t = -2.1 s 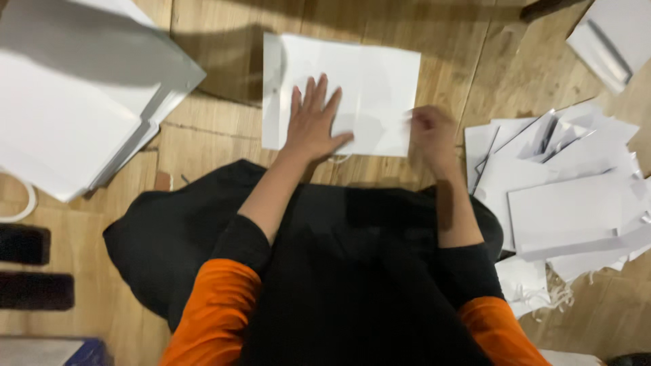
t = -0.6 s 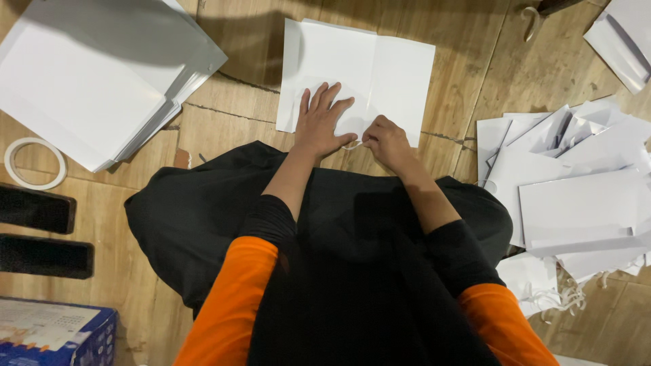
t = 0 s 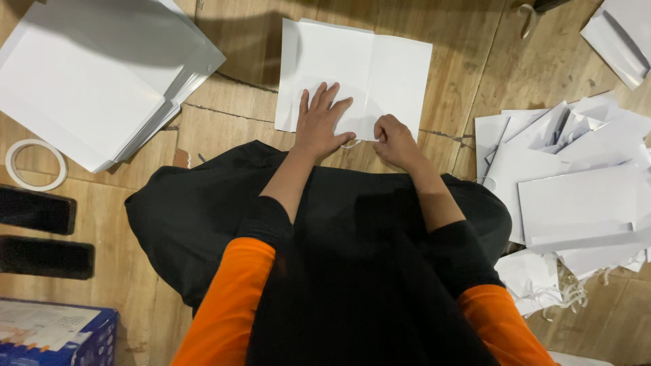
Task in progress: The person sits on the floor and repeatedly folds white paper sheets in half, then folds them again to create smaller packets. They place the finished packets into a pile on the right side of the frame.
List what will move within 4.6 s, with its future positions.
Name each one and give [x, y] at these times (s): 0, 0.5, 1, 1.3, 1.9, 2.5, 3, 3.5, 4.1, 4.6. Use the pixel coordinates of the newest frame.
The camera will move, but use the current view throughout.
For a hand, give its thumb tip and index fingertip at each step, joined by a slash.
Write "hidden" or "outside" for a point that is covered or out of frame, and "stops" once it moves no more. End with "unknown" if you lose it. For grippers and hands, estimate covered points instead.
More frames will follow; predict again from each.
white paper sheet: [354, 81] [360, 72] [451, 42] [377, 65] [370, 82] [368, 65] [361, 75] [365, 90] [362, 88] [368, 91]
left hand: [355, 135]/[352, 103] [346, 96]/[342, 99] [333, 43]/[330, 28] [322, 70]/[322, 65] [314, 113]/[314, 107] [318, 107]/[310, 106] [320, 122]/[309, 117] [325, 129]/[323, 91] [324, 130]/[319, 70] [323, 131]/[322, 72]
right hand: [367, 145]/[375, 136] [540, 134]/[558, 132] [483, 84]/[491, 115] [434, 101]/[434, 98] [404, 123]/[407, 116] [394, 114]/[436, 99] [394, 126]/[443, 83] [331, 102]/[343, 85] [326, 92]/[341, 69] [387, 82]/[388, 72]

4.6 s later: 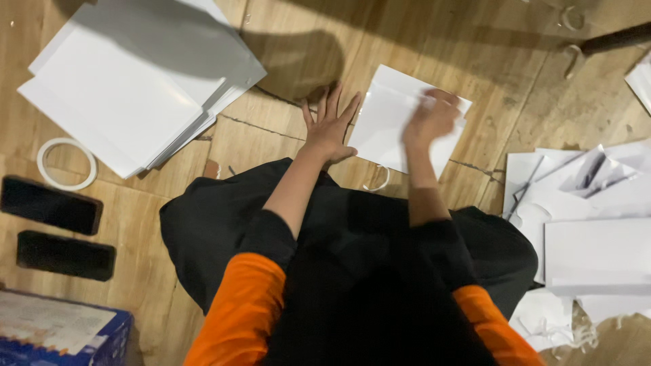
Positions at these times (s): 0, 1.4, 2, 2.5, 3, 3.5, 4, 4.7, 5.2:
white paper sheet: [409, 122] [388, 117] [379, 118] [563, 174] [584, 169] stops
white paper sheet: [130, 81] [130, 81] [130, 81] [130, 81] [131, 75] [162, 58] [402, 111] [408, 109] [395, 137]
left hand: [354, 154]/[361, 95] [414, 164]/[422, 143] [401, 138]/[395, 105] [112, 119]/[51, 121] [120, 130]/[61, 128] [109, 100]/[78, 63] [375, 162]/[374, 141] [381, 130]/[377, 90] [393, 115]/[386, 83]
right hand: [421, 108]/[425, 99] [434, 130]/[462, 133] [418, 151]/[429, 146] [528, 173]/[523, 177] [468, 169]/[476, 160] [411, 164]/[436, 142] [376, 163]/[381, 162] [404, 103]/[428, 67] [405, 107]/[406, 92]

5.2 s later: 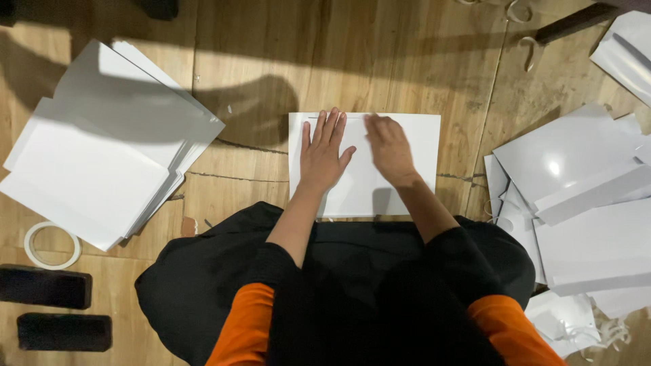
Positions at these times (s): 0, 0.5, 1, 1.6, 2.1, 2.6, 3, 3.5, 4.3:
white paper sheet: [364, 165] [365, 162] [362, 165] [361, 154] [363, 144] [365, 144] [364, 143] [368, 131] [416, 102]
white tape backing strip: hidden hidden hidden hidden hidden hidden [372, 193] [578, 201] [594, 231]
left hand: [355, 146]/[343, 116] [354, 147]/[343, 116] [354, 146]/[343, 115] [352, 140]/[342, 105] [367, 203]/[363, 167] [367, 201]/[365, 167] [366, 200]/[359, 195] [350, 172]/[347, 173] [336, 130]/[337, 128]
right hand: [369, 133]/[367, 119] [389, 114]/[395, 120] [409, 102]/[405, 110] [566, 131]/[591, 121] [376, 200]/[380, 196] [380, 202]/[382, 200] [373, 200]/[380, 198] [587, 190]/[599, 196] [490, 133]/[499, 122]

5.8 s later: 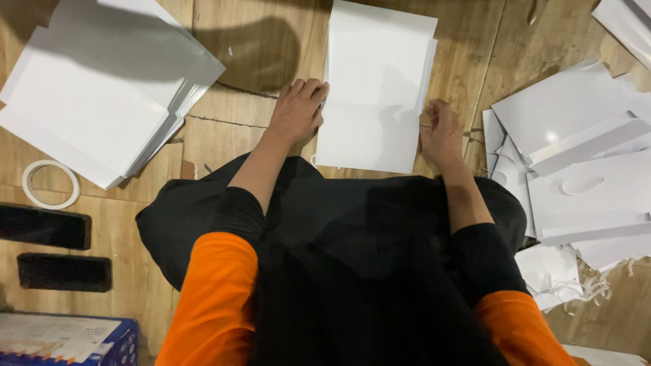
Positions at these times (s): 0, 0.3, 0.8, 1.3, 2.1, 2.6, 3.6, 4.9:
white paper sheet: [374, 87] [374, 87] [381, 59] [372, 81] [380, 91] [383, 91] [356, 93] [356, 88]
left hand: [317, 109]/[326, 92] [317, 114]/[320, 100] [330, 96]/[319, 98] [326, 122]/[318, 121] [331, 122]/[334, 74] [331, 123]/[326, 63] [399, 139]/[398, 108] [388, 136]/[395, 116]
right hand: [421, 121]/[425, 111] [420, 119]/[415, 107] [414, 107]/[426, 111] [399, 116]/[444, 101] [324, 103]/[349, 74] [329, 73]/[355, 55] [406, 121]/[412, 108] [397, 149]/[421, 121]

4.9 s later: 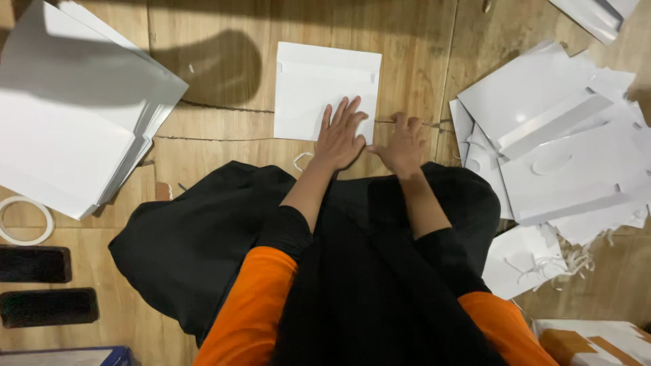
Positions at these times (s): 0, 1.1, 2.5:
white paper sheet: [328, 94] [510, 106] [510, 106]
white paper sheet: [63, 110] [41, 133] outside
left hand: [361, 139]/[366, 119] [69, 185]/[19, 198] outside
right hand: [372, 151]/[391, 121] [414, 125]/[427, 125] [301, 152]/[320, 116]

